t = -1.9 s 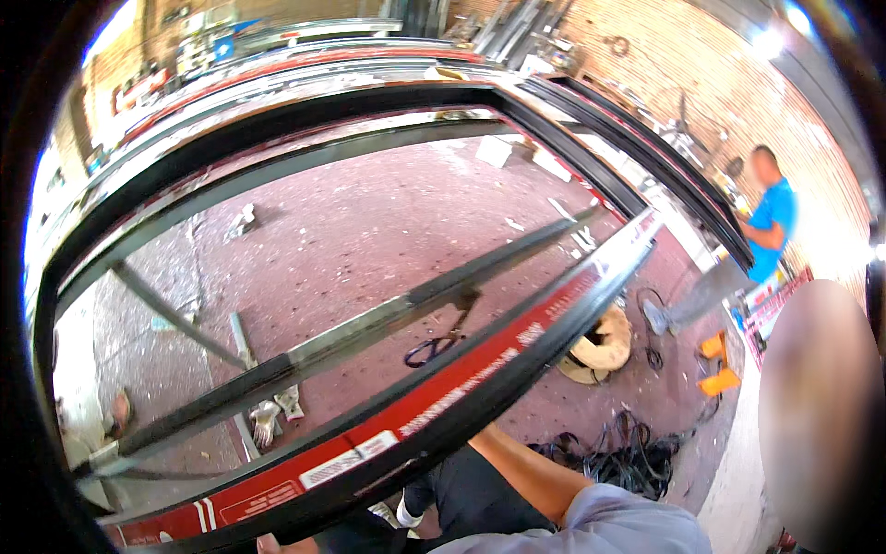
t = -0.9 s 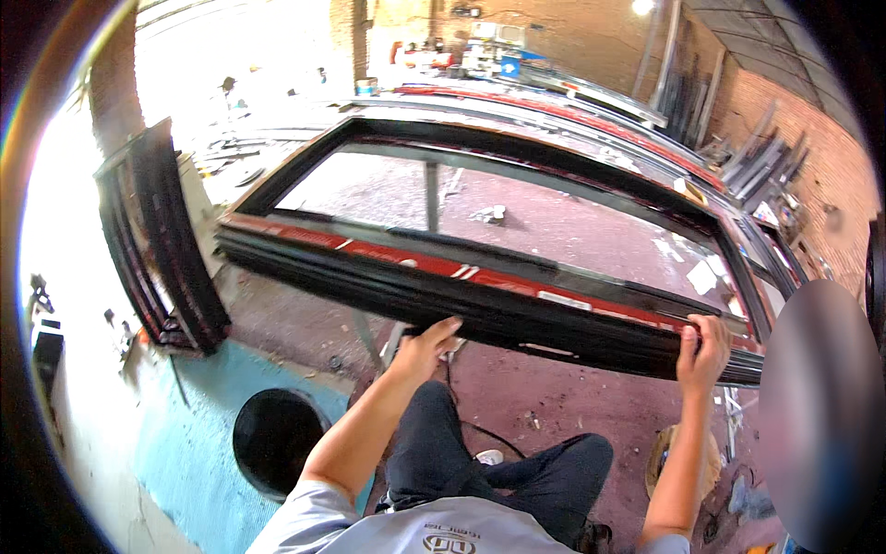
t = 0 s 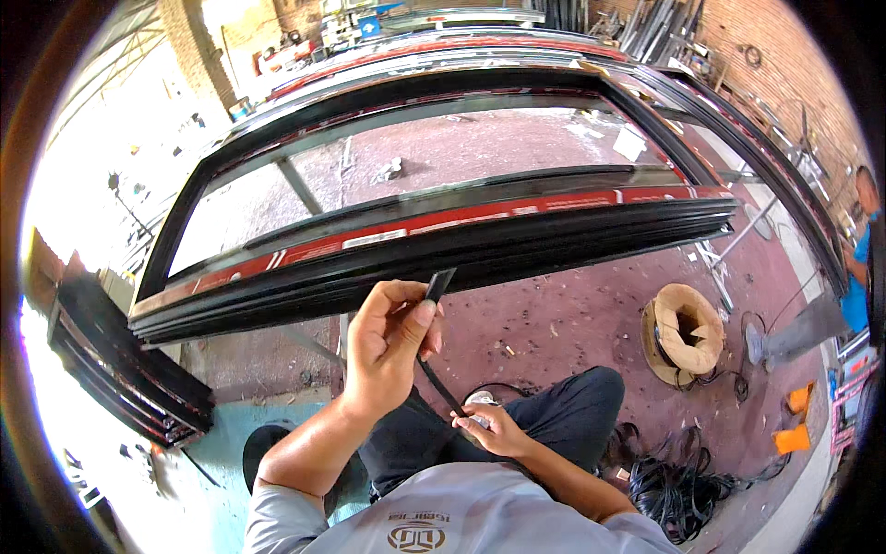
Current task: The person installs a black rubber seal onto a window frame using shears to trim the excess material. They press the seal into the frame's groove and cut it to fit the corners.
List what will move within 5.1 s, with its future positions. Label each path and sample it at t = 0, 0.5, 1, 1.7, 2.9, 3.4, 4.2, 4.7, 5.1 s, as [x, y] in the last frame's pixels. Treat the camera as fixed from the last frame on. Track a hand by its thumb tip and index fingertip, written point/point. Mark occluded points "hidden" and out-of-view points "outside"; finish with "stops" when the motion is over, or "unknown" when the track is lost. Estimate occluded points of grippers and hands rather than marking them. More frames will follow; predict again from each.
black window frame with red tape: [436, 247] [436, 247] [436, 247] [436, 247] [566, 193] [556, 222] [366, 254] [345, 267] [501, 275]
black rubber seal strip: [435, 381] [496, 348] [522, 319] [526, 306] [525, 312] [524, 307] [463, 341] [467, 347] [463, 361]
left hand: [428, 309]/[430, 297] [584, 223]/[576, 214] [656, 203]/[644, 194] [651, 199]/[632, 175] [676, 196]/[639, 184] [659, 201]/[621, 189] [615, 256]/[577, 236] [598, 267]/[568, 243] [571, 268]/[554, 241]
right hand: [458, 423]/[454, 419] [475, 404]/[468, 399] [495, 384]/[487, 379] [497, 381]/[488, 376] [517, 366]/[507, 363] [515, 361]/[506, 359] [461, 387]/[454, 384] [471, 383]/[462, 380] [460, 392]/[452, 385]

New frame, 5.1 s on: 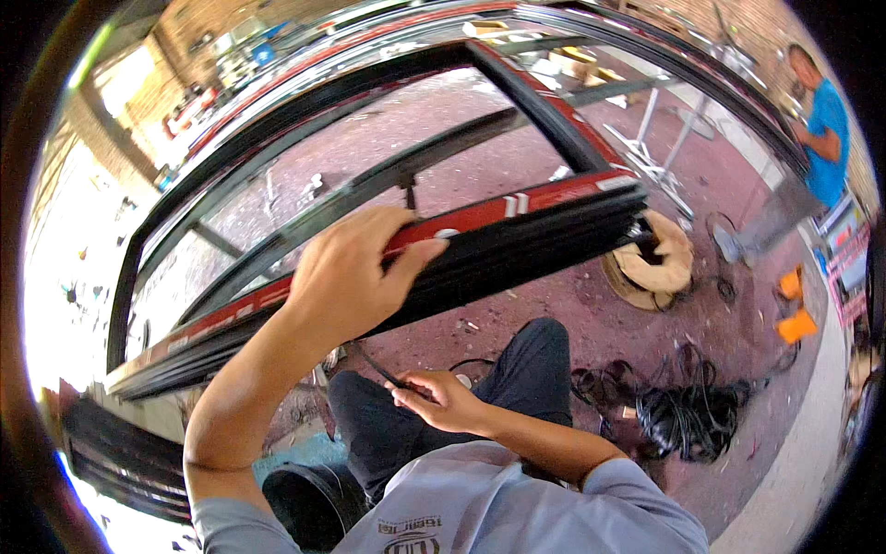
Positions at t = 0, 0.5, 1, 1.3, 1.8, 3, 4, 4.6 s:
black window frame with red tape: [395, 270] [399, 266] [422, 258] [438, 249] [442, 245] [514, 214] [526, 192] [525, 188]
black rubber seal strip: [377, 367] [438, 355] [420, 362] [445, 346] [449, 350] [529, 319] [556, 300] [554, 305]
left hand: [438, 248]/[419, 223] [378, 279]/[389, 262] [386, 269]/[389, 267] [410, 268]/[423, 257] [417, 261]/[431, 249] [523, 238]/[530, 231] [552, 229]/[560, 221] [554, 227]/[562, 217]
right hand: [401, 393]/[394, 387] [507, 325]/[487, 322] [697, 234]/[653, 196] [693, 234]/[650, 200] [690, 235]/[648, 200] [692, 236]/[647, 202] [689, 237]/[645, 204] [681, 234]/[638, 202]

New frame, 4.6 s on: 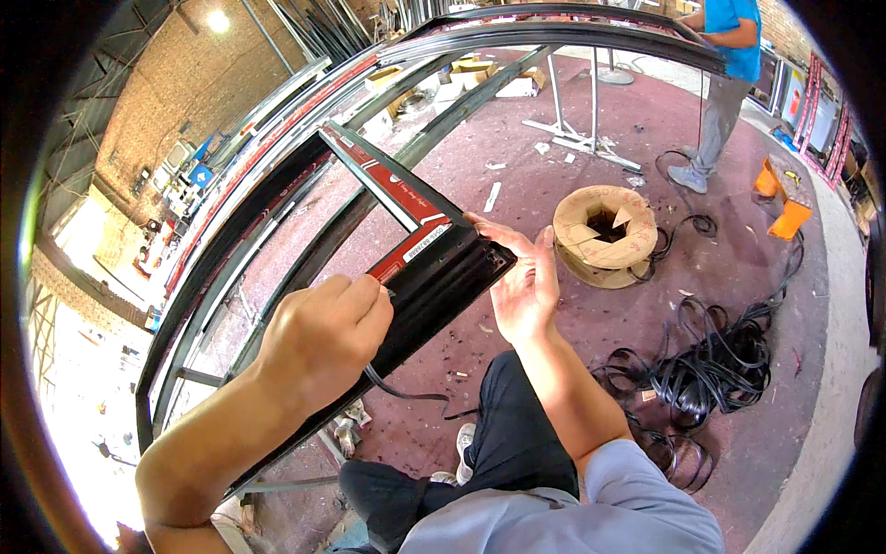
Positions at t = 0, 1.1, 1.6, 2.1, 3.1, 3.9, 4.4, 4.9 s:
black window frame with red tape: [353, 284] [322, 347] [320, 362] [310, 363] [311, 354] [311, 362] [313, 369] [297, 389]
black rubber seal strip: [397, 393] [296, 424] [288, 415] [282, 421] [270, 440] [267, 453] [310, 459] [241, 475]
left hand: [370, 322]/[372, 309] [400, 288]/[371, 281] [385, 301]/[361, 291] [364, 321]/[343, 306] [334, 346]/[315, 338] [307, 364]/[291, 354] [305, 371]/[292, 347] [294, 374]/[283, 360]
right hand: [554, 233]/[480, 230] [302, 450]/[292, 458] [294, 437]/[282, 448] [284, 434]/[270, 445] [265, 423]/[252, 431] [261, 423]/[248, 424] [332, 498]/[323, 491] [265, 487]/[258, 484]

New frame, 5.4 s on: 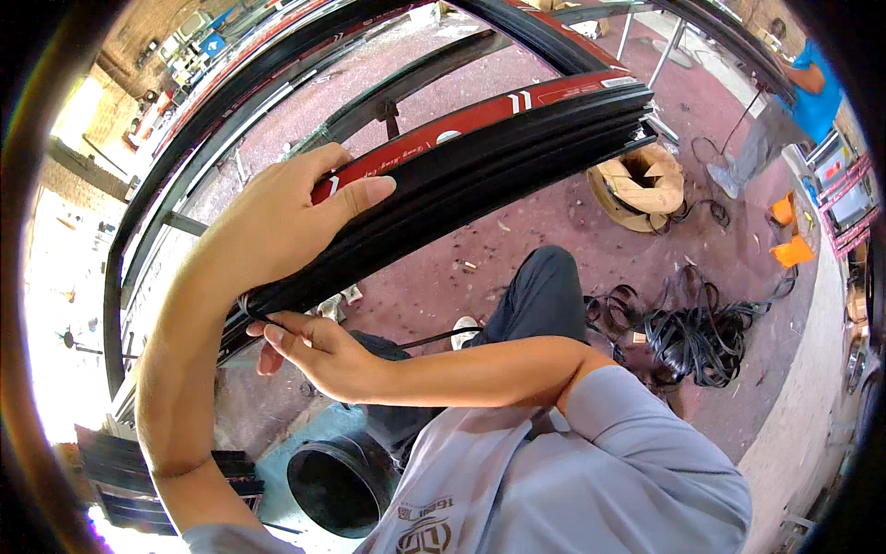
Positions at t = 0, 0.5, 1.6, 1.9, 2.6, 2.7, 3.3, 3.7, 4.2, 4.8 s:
black window frame with red tape: [339, 222] [332, 234] [311, 247] [207, 326] [207, 326] [207, 326] [236, 299] [312, 214] [346, 153] [346, 153]
black rubber seal strip: [252, 312] [251, 328] [243, 347] [240, 316] [256, 412] [222, 425] [190, 413] [314, 310] [363, 244] [398, 263]
left hand: [381, 180]/[345, 177] [351, 206]/[317, 193] [289, 233]/[272, 220] [204, 423]/[191, 394] [274, 412]/[298, 416] [233, 417]/[253, 422] [189, 388]/[208, 398] [268, 381]/[246, 380] [329, 361]/[317, 371] [348, 389]/[350, 394]
right hand: [267, 330]/[249, 340] [252, 338]/[234, 345] [232, 344]/[220, 353] [243, 351]/[223, 354] [317, 363]/[300, 351] [324, 332]/[301, 313] [377, 222]/[347, 202] [478, 86]/[441, 86] [316, 279]/[293, 285] [350, 362]/[331, 342]

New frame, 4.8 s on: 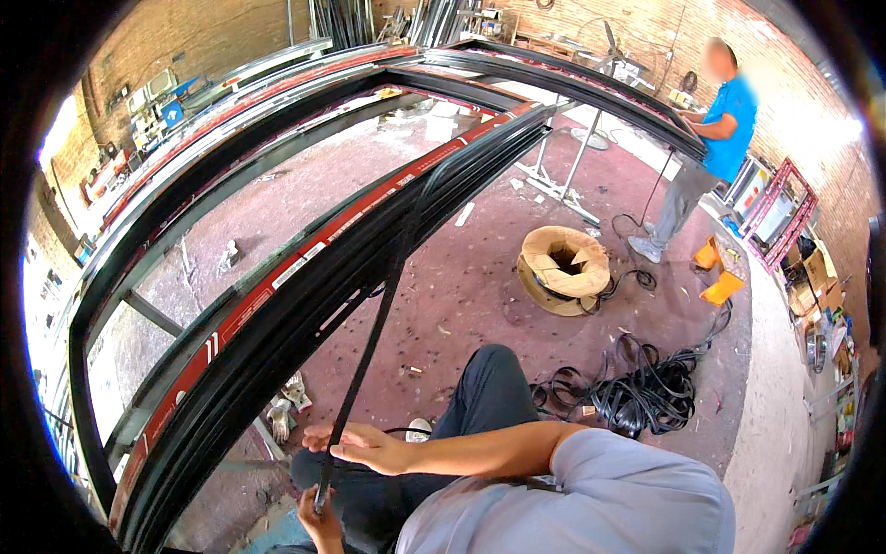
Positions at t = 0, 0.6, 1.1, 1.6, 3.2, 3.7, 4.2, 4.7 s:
black window frame with red tape: [332, 256] [332, 256] [332, 256] [332, 256] [332, 256] [332, 256] [332, 256] [302, 299]
black rubber seal strip: [363, 367] [367, 415] [424, 420] [310, 469] [210, 540] outside [209, 519] [226, 539]
left hand: [321, 489]/[323, 494] [229, 520]/[257, 522] [154, 517]/[170, 514] [138, 513]/[135, 488] unknown
right hand: [332, 460]/[308, 442] [450, 329]/[444, 324] [612, 245]/[616, 245] [468, 335]/[451, 319] [435, 284]/[429, 278] [405, 408]/[393, 396] [402, 414]/[388, 398] [337, 261]/[328, 238]

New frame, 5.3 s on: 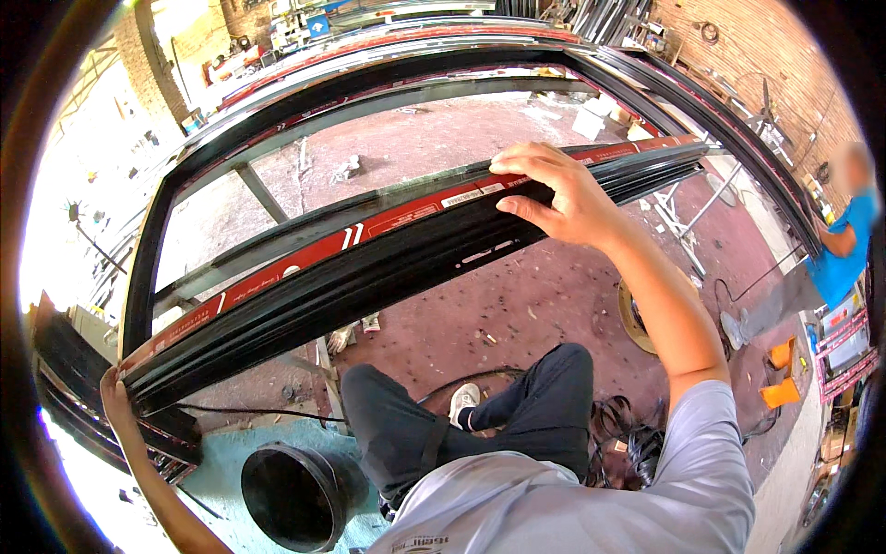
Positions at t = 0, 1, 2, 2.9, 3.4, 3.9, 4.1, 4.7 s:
black window frame with red tape: [436, 229] [431, 212] [453, 220] [429, 216] [432, 236] [450, 226] [457, 226] [448, 229]
black rubber seal strip: [235, 410] [313, 431] [206, 395] stops
left hand: [115, 379]/[112, 367] [295, 285]/[257, 259] [461, 232]/[421, 196] [592, 186]/[540, 178] [575, 188]/[520, 181] [564, 190]/[506, 186] [573, 190]/[513, 188] [552, 198]/[490, 190]
right hand: [500, 206]/[501, 173] [515, 212]/[521, 157] [596, 208]/[599, 161] [592, 226]/[594, 160] stops

